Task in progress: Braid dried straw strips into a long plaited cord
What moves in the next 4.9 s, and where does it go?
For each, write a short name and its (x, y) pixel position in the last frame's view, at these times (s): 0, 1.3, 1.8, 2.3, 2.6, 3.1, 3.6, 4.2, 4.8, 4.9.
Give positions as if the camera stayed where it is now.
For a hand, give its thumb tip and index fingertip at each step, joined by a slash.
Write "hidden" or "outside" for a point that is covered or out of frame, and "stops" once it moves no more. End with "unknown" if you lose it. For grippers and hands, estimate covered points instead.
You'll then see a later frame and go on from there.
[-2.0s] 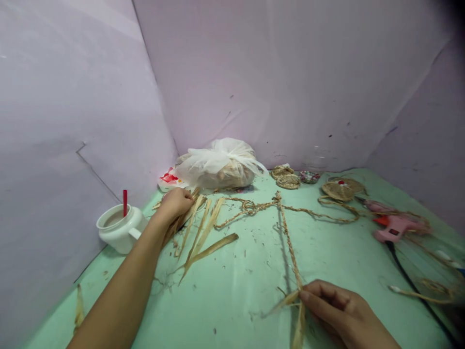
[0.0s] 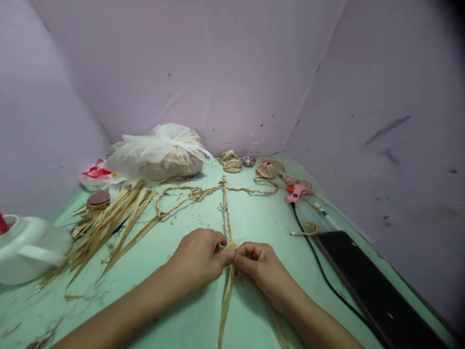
braided straw cord: (226, 208) (227, 213) (228, 213) (228, 214) stops
dried straw strip: hidden (200, 313) (232, 315) (270, 316) (272, 314) (266, 316) hidden hidden (200, 324) (195, 326)
left hand: (233, 253)/(222, 260) (227, 264)/(226, 264) (234, 265)/(228, 264) (247, 264)/(239, 260) (238, 264)/(231, 265) (241, 264)/(230, 264) (235, 269)/(234, 275) (234, 272)/(236, 276) (235, 271)/(233, 279) (232, 271)/(230, 280)
right hand: (229, 256)/(238, 265) (230, 260)/(231, 263) (233, 259)/(233, 265) (234, 262)/(238, 262) (232, 262)/(237, 264) (235, 267)/(237, 259) (243, 269)/(243, 280) (236, 307)/(224, 298) (232, 266)/(239, 280) (234, 266)/(239, 281)

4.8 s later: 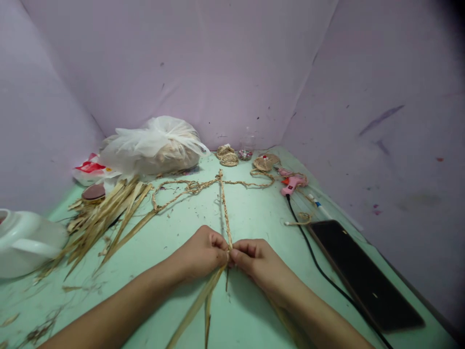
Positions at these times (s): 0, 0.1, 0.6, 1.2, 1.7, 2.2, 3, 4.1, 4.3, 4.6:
left hand: (229, 259)/(227, 266) (226, 260)/(224, 268) (223, 285)/(231, 272) (233, 258)/(228, 267) (227, 262)/(225, 266) (227, 264)/(225, 273) (229, 264)/(226, 267) (223, 282)/(226, 282) unknown
right hand: (227, 255)/(233, 267) (228, 255)/(233, 268) (225, 251)/(224, 260) (225, 256)/(225, 265) (240, 261)/(238, 271) (238, 281)/(232, 287) (230, 258)/(232, 263) (229, 263)/(232, 262) (227, 261)/(233, 263) (228, 258)/(235, 261)

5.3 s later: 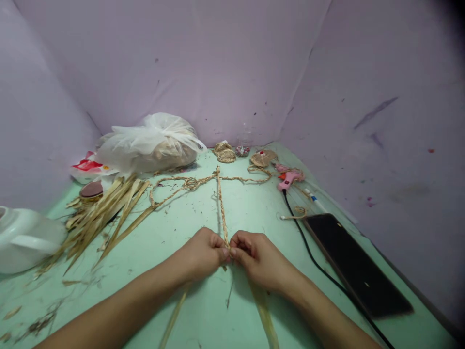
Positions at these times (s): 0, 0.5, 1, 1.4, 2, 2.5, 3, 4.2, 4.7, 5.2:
left hand: (232, 254)/(223, 264) (226, 259)/(224, 267) (229, 261)/(225, 267) (232, 258)/(227, 267) (221, 264)/(219, 269) (232, 262)/(224, 271) (232, 262)/(227, 265) (234, 258)/(233, 270) (219, 256)/(211, 270) unknown
right hand: (232, 250)/(233, 256) (235, 257)/(237, 270) (239, 263)/(237, 272) (235, 250)/(236, 261) (234, 266)/(232, 273) (240, 285)/(226, 263) (231, 274)/(234, 276) (228, 248)/(234, 252) (227, 255)/(230, 264) (221, 254)/(226, 260)

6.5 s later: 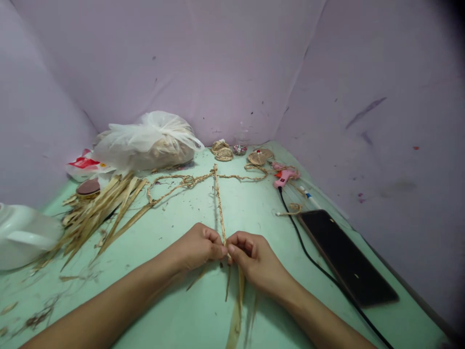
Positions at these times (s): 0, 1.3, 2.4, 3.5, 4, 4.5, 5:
braided straw cord: (219, 207) (218, 207) (210, 213) (215, 213) stops
dried straw strip: hidden hidden (111, 228) (166, 340) (187, 342) (210, 337) (243, 339)
left hand: (227, 254)/(218, 257) (227, 261)/(221, 268) (132, 188)/(134, 188) (215, 269)/(214, 257) (223, 258)/(211, 265) (221, 262)/(215, 275) (222, 267)/(216, 282)
right hand: (227, 247)/(225, 256) (217, 254)/(220, 260) (216, 255)/(220, 259) (218, 254)/(219, 258) (219, 255)/(219, 260) stops

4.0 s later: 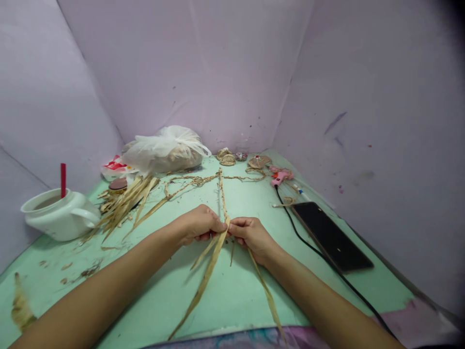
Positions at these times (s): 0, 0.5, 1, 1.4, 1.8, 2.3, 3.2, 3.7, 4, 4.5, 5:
dried straw strip: (203, 284) (220, 283) (245, 285) (261, 287) (258, 285) (263, 280) (268, 286) (255, 288) (259, 286) (265, 283) (277, 285)
left hand: (229, 228)/(220, 235) (227, 234)/(223, 243) (228, 237)/(223, 248) (226, 228)/(226, 222) (231, 225)/(225, 229) (231, 229)/(225, 229) (232, 229)/(229, 235) (228, 233)/(226, 236) (229, 236)/(222, 235) (232, 232)/(230, 235) (231, 235)/(231, 238)
right hand: (225, 227)/(226, 232) (228, 228)/(228, 229) (227, 226)/(229, 231) (227, 224)/(228, 228) (227, 224)/(227, 229) (229, 226)/(228, 231) (229, 227)/(227, 231) (233, 232)/(235, 240) (231, 246)/(229, 254) (240, 221)/(240, 225) (229, 231)/(231, 233)

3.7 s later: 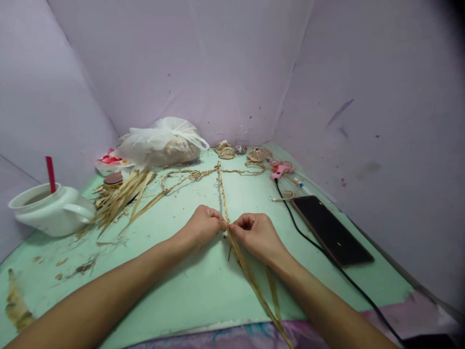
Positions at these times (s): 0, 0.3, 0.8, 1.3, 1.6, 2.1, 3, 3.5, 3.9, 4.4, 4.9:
braided straw cord: (223, 194) (223, 194) (224, 193) (224, 193) (224, 193) (224, 194) (224, 195) (216, 182) stops
dried straw strip: (253, 283) (257, 281) (263, 278) (276, 280) (272, 285) (259, 261) (263, 271) (257, 256) (259, 261) (249, 269) (246, 267)
left hand: (226, 228)/(224, 230) (227, 230)/(220, 230) (230, 227)/(227, 230) (228, 230)/(229, 233) (232, 230)/(231, 234) (231, 229)/(229, 233) (233, 230)/(228, 234) (217, 211)/(217, 217) (212, 209)/(210, 218) (215, 232)/(223, 223) (217, 202)/(213, 209)
right hand: (230, 226)/(233, 235) (229, 241)/(226, 249) (238, 215)/(238, 220) (227, 226)/(229, 228) (226, 236)/(221, 226) (260, 258)/(266, 269) (270, 281)/(282, 289) (215, 205)/(217, 209) (213, 205)/(217, 210) (214, 210)/(214, 211) (216, 204)/(218, 210)

